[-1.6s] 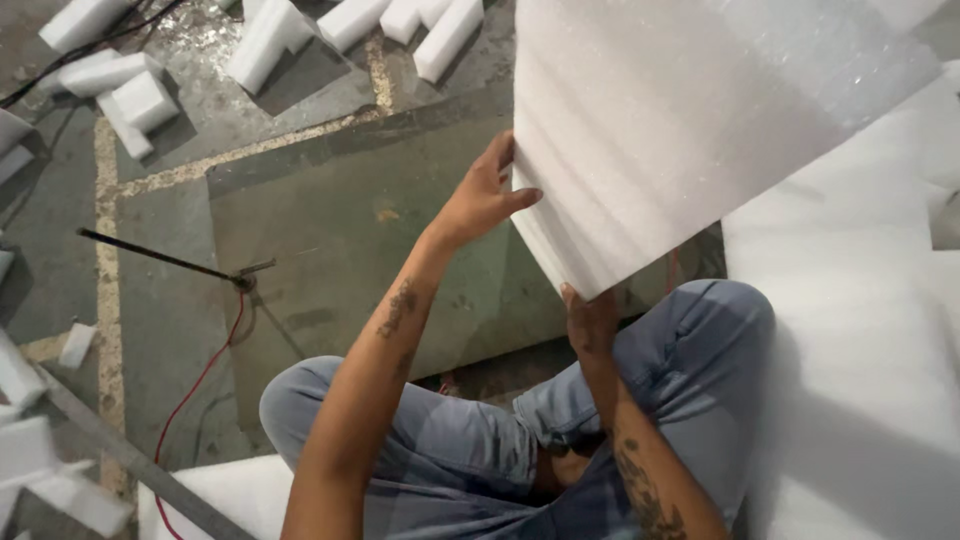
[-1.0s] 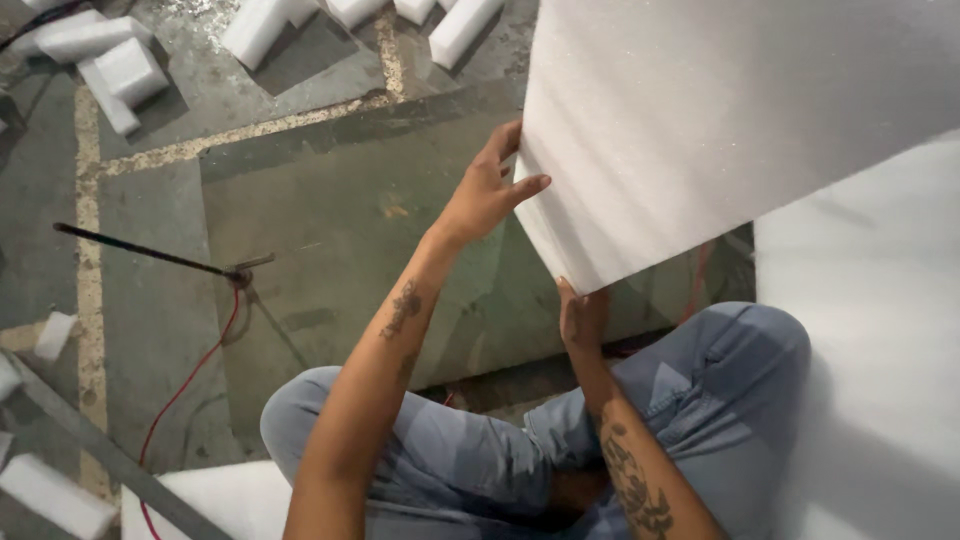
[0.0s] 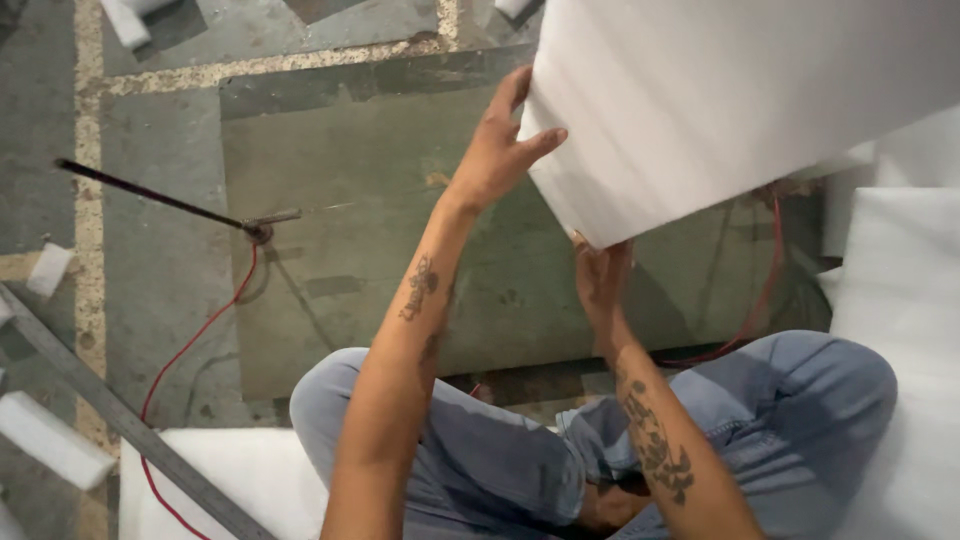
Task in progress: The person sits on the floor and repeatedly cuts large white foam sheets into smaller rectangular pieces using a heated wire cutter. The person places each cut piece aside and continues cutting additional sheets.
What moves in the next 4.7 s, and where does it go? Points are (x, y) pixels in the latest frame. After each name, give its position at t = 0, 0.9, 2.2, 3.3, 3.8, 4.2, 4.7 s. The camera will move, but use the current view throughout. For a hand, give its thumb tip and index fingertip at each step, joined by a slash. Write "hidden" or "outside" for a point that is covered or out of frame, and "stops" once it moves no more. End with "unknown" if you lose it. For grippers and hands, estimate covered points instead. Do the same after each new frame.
large white foam sheet: (698, 83) (578, 41) (490, 36) (222, 12) (158, 23) (150, 17) (866, 183)
small white foam block: hidden hidden hidden hidden (610, 357) outside outside
left hand: (567, 132)/(536, 62) (518, 119)/(442, 52) (570, 104)/(470, 43) (242, 163)/(231, 106) (263, 201)/(266, 132) (269, 237)/(273, 214) (592, 281)/(616, 207)
right hand: (582, 236)/(603, 209) (525, 191)/(565, 174) (488, 204)/(537, 169) (617, 233)/(603, 204) (642, 371)/(630, 338) (911, 61)/(905, 24) (637, 339)/(655, 322)

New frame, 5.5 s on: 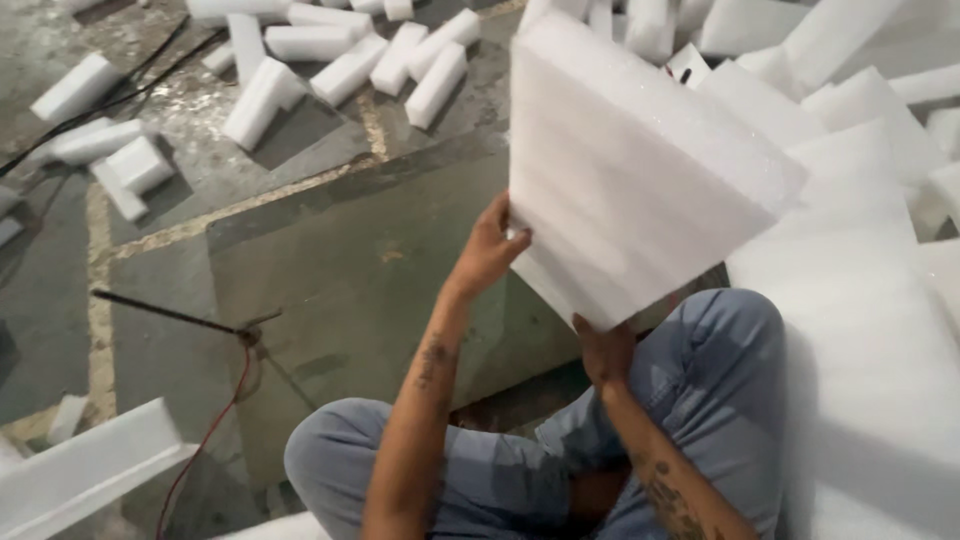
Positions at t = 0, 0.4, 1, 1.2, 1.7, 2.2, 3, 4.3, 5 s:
large white foam sheet: (638, 180) (627, 165) (586, 147) (575, 138) (537, 130) (477, 134) (415, 140) (350, 135) (255, 116)
left hand: (530, 234)/(523, 188) (512, 221)/(512, 176) (481, 197)/(477, 155) (466, 193)/(460, 150) (430, 179)/(419, 139) (398, 171)/(385, 141) (359, 169)/(340, 146) (431, 160)/(348, 141) (368, 164)/(276, 162)
right hand: (575, 320)/(596, 309) (557, 311)/(576, 297) (533, 292)/(554, 275) (522, 285)/(551, 263) (500, 269)/(533, 250) (479, 260)/(509, 238) (449, 259)/(487, 230) (442, 249)/(460, 232) (440, 307)/(466, 266)

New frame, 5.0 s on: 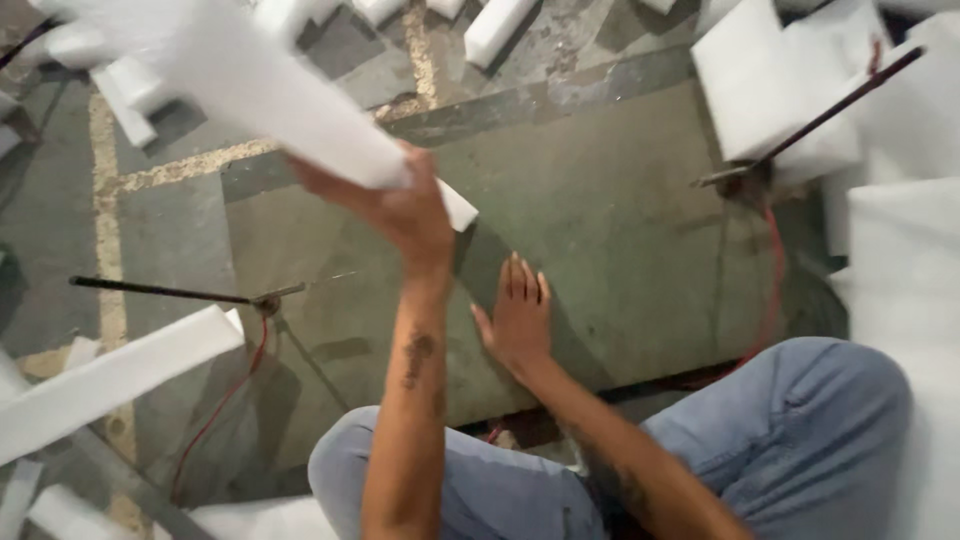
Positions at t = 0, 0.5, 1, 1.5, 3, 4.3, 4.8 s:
large white foam sheet: (255, 83) (201, 171) (277, 213) (383, 189) (718, 203) (596, 138) (569, 133)
small white foam block: (454, 207) (541, 310) (614, 397) outside hidden hidden hidden
left hand: (406, 150)/(285, 150) (204, 279)/(174, 215) (241, 324)/(239, 247) (333, 292)/(343, 302) (613, 226)/(610, 184) (538, 195)/(506, 149) (581, 202)/(514, 129)
right hand: (476, 307)/(510, 263) (618, 286)/(583, 275) (638, 396)/(624, 358) (636, 288)/(619, 197) (644, 323)/(670, 303) (587, 271)/(611, 247) (560, 260)/(597, 242)

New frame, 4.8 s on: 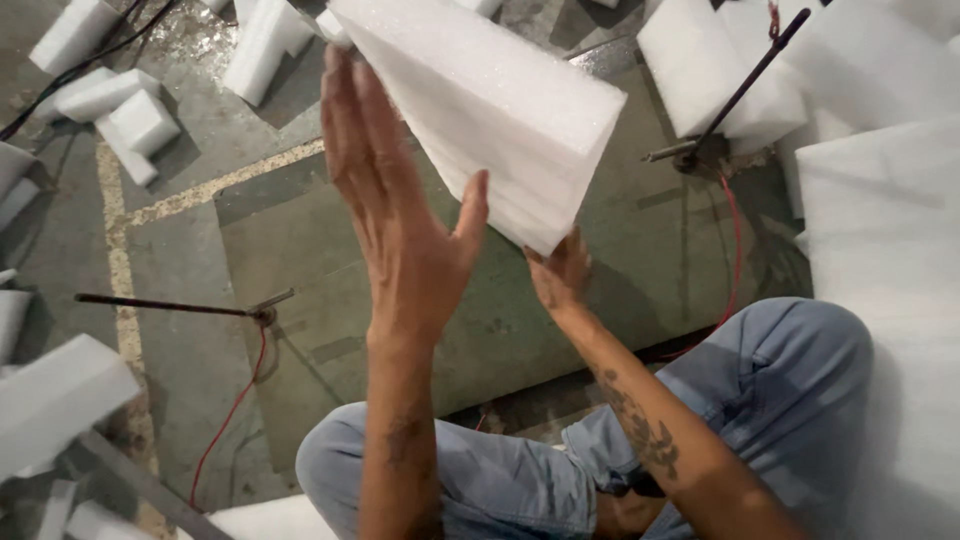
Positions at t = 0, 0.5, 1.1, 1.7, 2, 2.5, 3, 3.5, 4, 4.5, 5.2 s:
large white foam sheet: (495, 120) (485, 107) (447, 111) (390, 112) (369, 114) (339, 113) (315, 82) (504, 12) (812, 175) (819, 242) (618, 231)
small white foam block: hidden hidden hidden hidden hidden hidden (434, 223) (476, 264) (532, 320) (480, 40) outside
left hand: (484, 180)/(371, 117) (533, 200)/(472, 84) (493, 187)/(424, 71) (439, 171)/(362, 58) (425, 177)/(344, 68) (412, 173)/(314, 77) (393, 162)/(244, 84) (332, 180)/(336, 171) (540, 338)/(538, 308) (402, 166)/(411, 134) (616, 362)/(544, 283)
right hand: (524, 244)/(558, 224) (496, 234)/(540, 224) (485, 243)/(525, 216) (463, 234)/(496, 211) (454, 238)/(485, 209) (454, 260)/(485, 219) (417, 189)/(448, 131) (536, 88)/(557, 71) (859, 273)/(826, 274) (873, 350)/(846, 322) (644, 317)/(682, 277)

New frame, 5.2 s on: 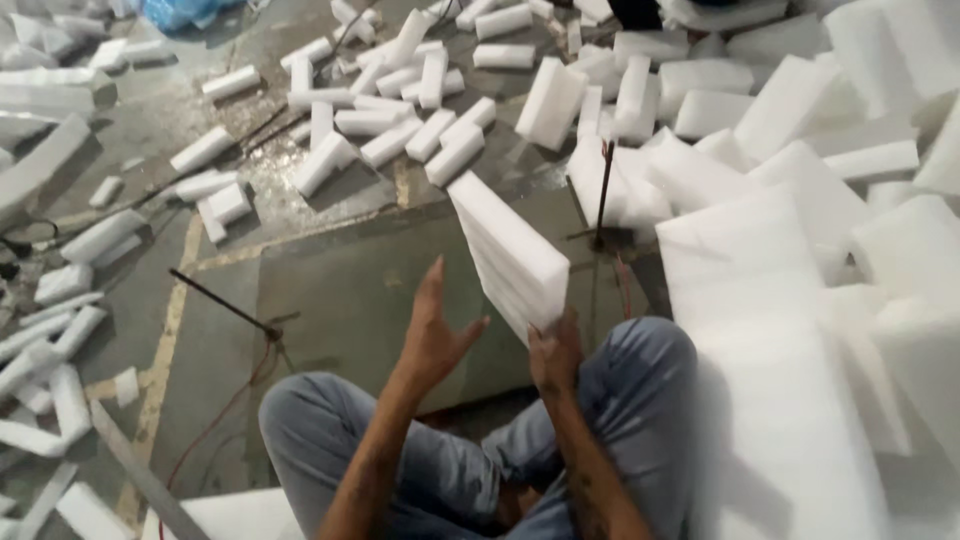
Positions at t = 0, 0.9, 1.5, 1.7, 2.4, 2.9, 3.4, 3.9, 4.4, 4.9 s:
large white foam sheet: (513, 258) (529, 241) (514, 226) (513, 223) (475, 201) (448, 196) (423, 196) (390, 193) (378, 194) (375, 189)
left hand: (485, 322)/(440, 257) (529, 281)/(517, 202) (498, 240)/(497, 186) (494, 233)/(492, 180) (457, 209)/(448, 159) (430, 199)/(416, 149) (402, 194)/(390, 145) (389, 197)/(374, 142) (377, 194)/(360, 140) (358, 199)/(366, 154)
right hand: (530, 323)/(558, 297) (529, 323)/(560, 310) (518, 323)/(539, 297) (514, 324)/(537, 297) (491, 301)/(511, 279) (472, 293)/(501, 272) (458, 291)/(490, 271) (443, 282)/(470, 267) (434, 283)/(456, 264) (443, 332)/(468, 299)

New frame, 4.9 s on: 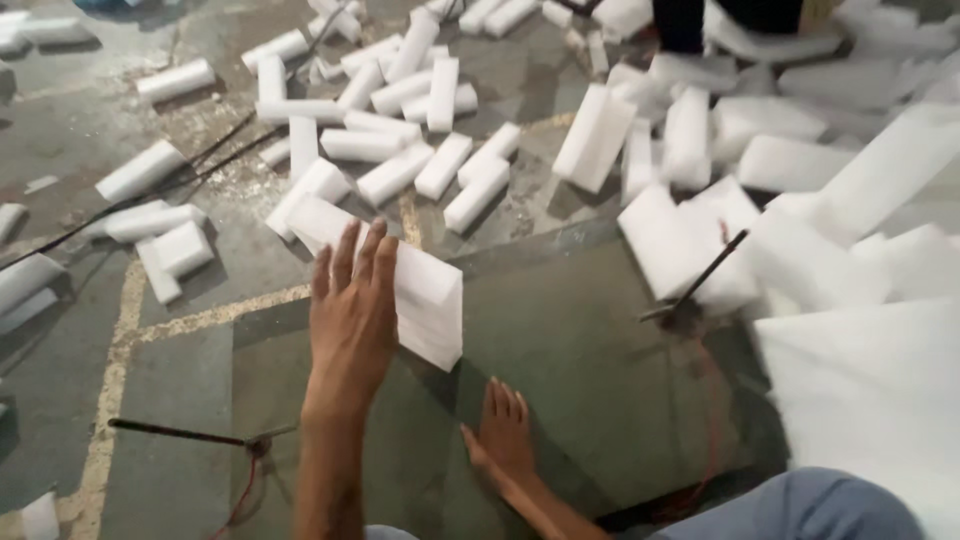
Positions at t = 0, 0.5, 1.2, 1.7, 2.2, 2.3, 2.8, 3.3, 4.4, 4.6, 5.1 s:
large white foam sheet: (398, 285) (327, 344) (376, 518) (479, 527) (634, 423) (667, 406) (664, 389) (635, 366) (542, 300) (521, 293) (476, 281)
small white foam block: hidden hidden outside (623, 363) (592, 99) (592, 99) hidden hidden hidden hidden hidden
left hand: (372, 297)/(387, 240) (282, 407)/(240, 346) outside outside (646, 466)/(673, 401) (664, 449)/(696, 387) (672, 432)/(718, 376) (645, 416)/(686, 359) (539, 329)/(557, 268) (520, 320)/(535, 258) (482, 305)/(491, 245)
right hand: (465, 424)/(493, 381) (540, 451)/(577, 401) (636, 468)/(649, 436) (582, 525)/(563, 424) (644, 481)/(660, 448) (656, 475)/(677, 448) (629, 453)/(653, 426) (601, 438)/(623, 413) (534, 380)/(568, 354) (520, 373)/(548, 352) (488, 359)/(531, 343)

